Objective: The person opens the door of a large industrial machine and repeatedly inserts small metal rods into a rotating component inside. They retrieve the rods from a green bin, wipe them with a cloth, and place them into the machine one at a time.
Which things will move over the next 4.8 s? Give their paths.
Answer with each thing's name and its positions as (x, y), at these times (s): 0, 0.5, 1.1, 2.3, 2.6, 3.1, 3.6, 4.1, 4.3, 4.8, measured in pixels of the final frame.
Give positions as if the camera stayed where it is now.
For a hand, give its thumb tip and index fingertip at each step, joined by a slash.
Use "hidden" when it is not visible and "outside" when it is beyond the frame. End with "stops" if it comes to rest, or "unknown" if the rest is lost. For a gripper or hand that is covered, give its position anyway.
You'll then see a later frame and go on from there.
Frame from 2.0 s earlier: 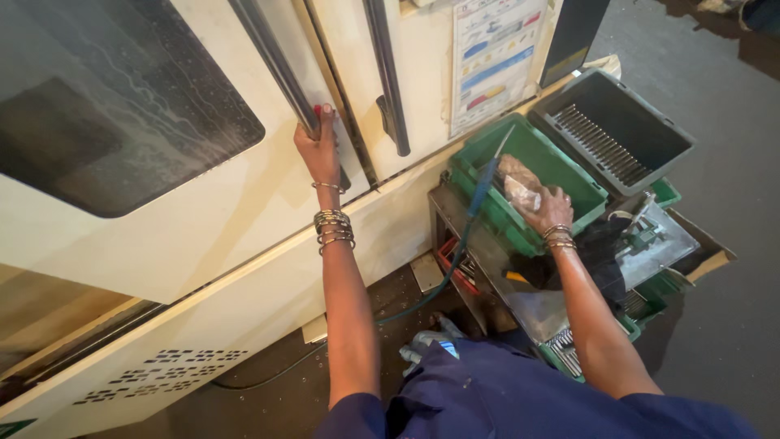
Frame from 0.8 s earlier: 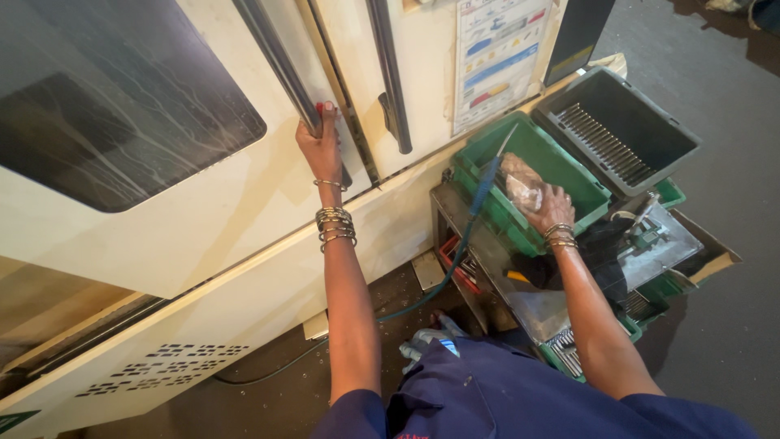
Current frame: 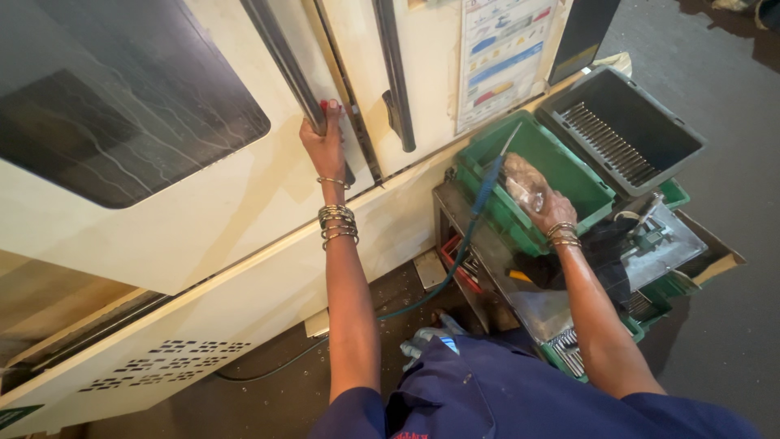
cream sliding machine door with window and bar handle: (186, 122) (187, 122) (188, 124) (187, 124) (191, 126) (222, 129) (243, 128) (236, 130) (218, 120) (194, 106)
stained brownish-white cloth: (525, 180) (526, 181) (526, 181) (525, 183) (528, 184) (530, 187) (578, 163) (549, 182) (541, 182) (539, 182)
left hand: (333, 101)/(336, 113) (334, 102)/(337, 114) (333, 101)/(334, 113) (335, 102)/(336, 112) (335, 106)/(337, 115) (335, 111)/(336, 116) (335, 113)/(336, 120) (327, 120)/(332, 130) (320, 115)/(322, 121) (321, 115)/(325, 121)
right hand: (519, 206)/(541, 184) (521, 204)/(538, 188) (522, 204)/(539, 189) (525, 210)/(537, 190) (527, 205)/(539, 205) (534, 218)/(538, 212) (603, 156)/(610, 145) (525, 208)/(527, 187) (522, 217)/(524, 200) (524, 213)/(529, 203)

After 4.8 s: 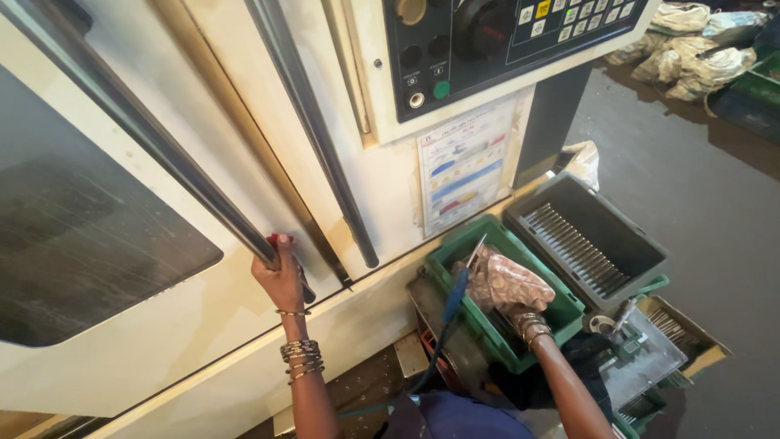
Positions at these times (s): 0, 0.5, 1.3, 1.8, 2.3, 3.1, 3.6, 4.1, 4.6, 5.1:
cream sliding machine door with window and bar handle: (152, 238) (158, 240) (186, 264) (171, 257) (168, 250) (174, 254) (173, 260) (174, 250) (169, 248) (158, 245)
stained brownish-white cloth: (507, 282) (509, 282) (494, 284) (494, 284) (494, 284) (494, 284) (497, 275) (492, 274) (490, 277) (494, 282)
small hollow metal rod: hidden hidden (527, 267) (503, 273) (482, 299) (511, 278) hidden hidden hidden hidden
left hand: (282, 237)/(287, 240) (287, 238)/(292, 241) (294, 247)/(299, 255) (294, 245)/(299, 255) (289, 244)/(297, 252) (296, 243)/(303, 254) (291, 246)/(296, 255) (292, 242)/(297, 250) stops
right hand: (495, 311)/(500, 300) (497, 317)/(504, 313) (536, 261)/(534, 255) (532, 271)/(520, 272) (476, 299)/(488, 290) (492, 277)/(505, 278) (507, 301)/(514, 294) (507, 296)/(520, 283) (497, 299)/(498, 292) (495, 299)/(504, 299)

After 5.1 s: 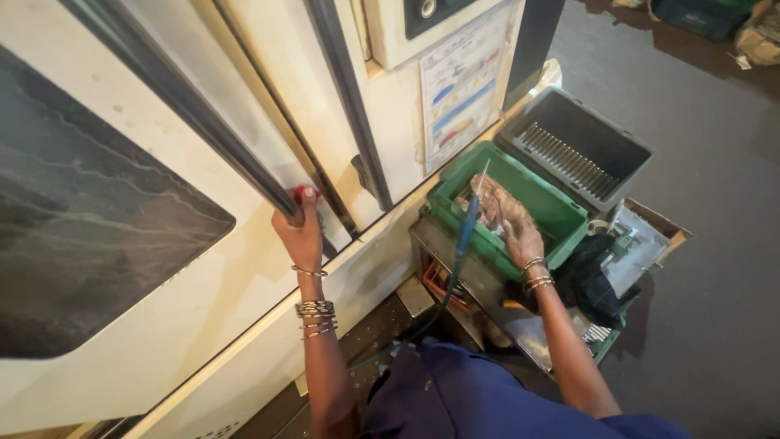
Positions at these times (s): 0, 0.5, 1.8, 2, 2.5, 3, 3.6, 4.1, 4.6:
cream sliding machine door with window and bar handle: (165, 213) (127, 224) (112, 234) (109, 238) (105, 240) (107, 238) (107, 244) (105, 233) (94, 243)
left hand: (308, 189)/(312, 192) (267, 147)/(277, 152) (242, 160)/(257, 171) (237, 165)/(252, 177) (232, 170)/(246, 181) (231, 172)/(246, 185) (235, 176)/(248, 189) (241, 170)/(252, 174) (214, 194)/(214, 201)

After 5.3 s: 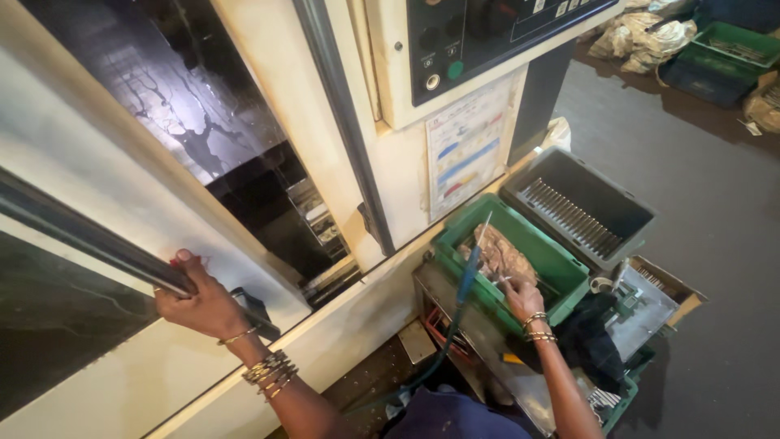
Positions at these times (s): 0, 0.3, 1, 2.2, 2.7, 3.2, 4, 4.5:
cream sliding machine door with window and bar handle: (110, 293) (88, 324) (70, 336) outside outside outside outside outside
stained brownish-white cloth: (501, 256) (504, 257) (505, 257) (497, 228) stops
small hollow metal rod: hidden hidden hidden hidden (191, 162) (185, 158) (200, 149) (188, 143)
left hand: (183, 250)/(189, 260) (153, 276)/(172, 283) (71, 319)/(92, 317) (89, 313)/(100, 318) (98, 320)/(104, 330) stops
right hand: (502, 278)/(504, 283) (500, 276)/(504, 283) (498, 278)/(501, 283) (288, 255)/(283, 248) (206, 163)/(208, 169) (194, 155)/(199, 158) (191, 145)/(196, 147) (192, 144)/(200, 154)

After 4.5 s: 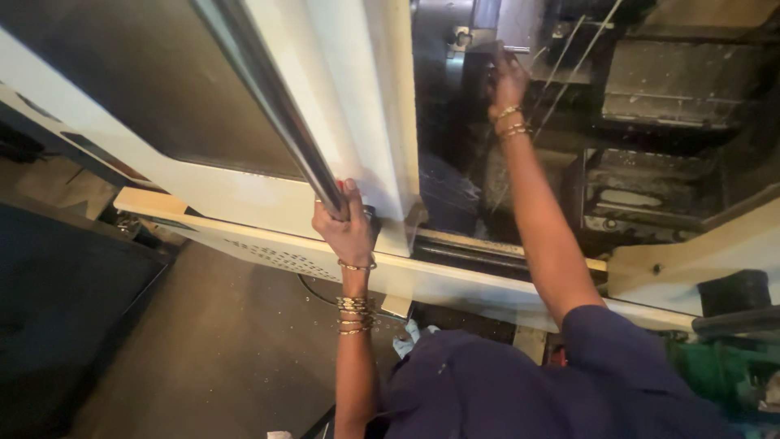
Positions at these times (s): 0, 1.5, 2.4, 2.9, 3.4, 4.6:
cream sliding machine door with window and bar handle: (238, 122) (254, 129) (229, 143) (283, 150) (271, 135) (418, 180)
small hollow metal rod: (508, 49) (553, 43) (531, 65) (531, 65) (531, 65) hidden
left hand: (349, 181)/(349, 188) (332, 184)/(333, 192) (333, 190)/(332, 197) (335, 172)/(337, 183) (305, 141)/(310, 149) (479, 191)/(472, 200)
right hand: (498, 44)/(494, 57) (526, 48)/(521, 51) (517, 71)/(517, 74) (741, 291)/(732, 304) outside (772, 395)/outside

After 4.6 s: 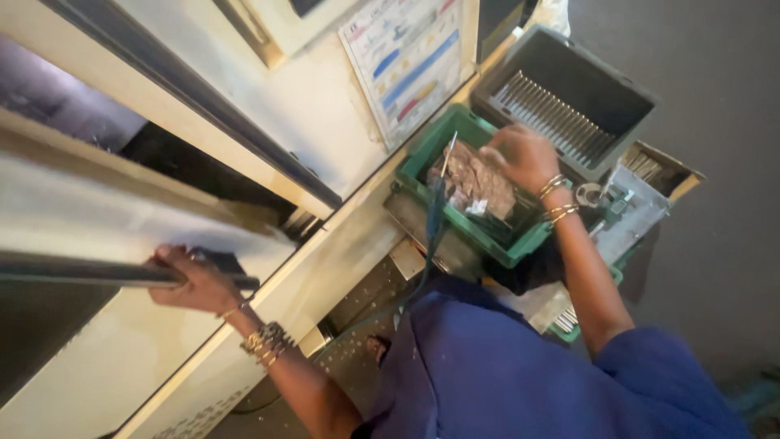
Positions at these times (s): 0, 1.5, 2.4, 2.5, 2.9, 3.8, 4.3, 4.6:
cream sliding machine door with window and bar handle: (91, 293) (139, 235) (121, 240) (117, 242) (110, 239) (95, 241) stops
stained brownish-white cloth: (475, 182) (496, 179) (487, 178) (483, 177) (482, 173) (482, 177) (484, 180) (490, 182)
left hand: (161, 244)/(176, 250) (222, 186)/(225, 191) (221, 190)/(224, 193) (220, 190)/(224, 194) (219, 190)/(224, 198) (217, 190)/(220, 195) stops
right hand: (483, 154)/(496, 150) (489, 186)/(481, 165) (493, 178)/(503, 153) (490, 180)/(491, 164) (486, 177)/(490, 173) (491, 189)/(499, 177) (482, 184)/(492, 172) (480, 193)/(500, 185)

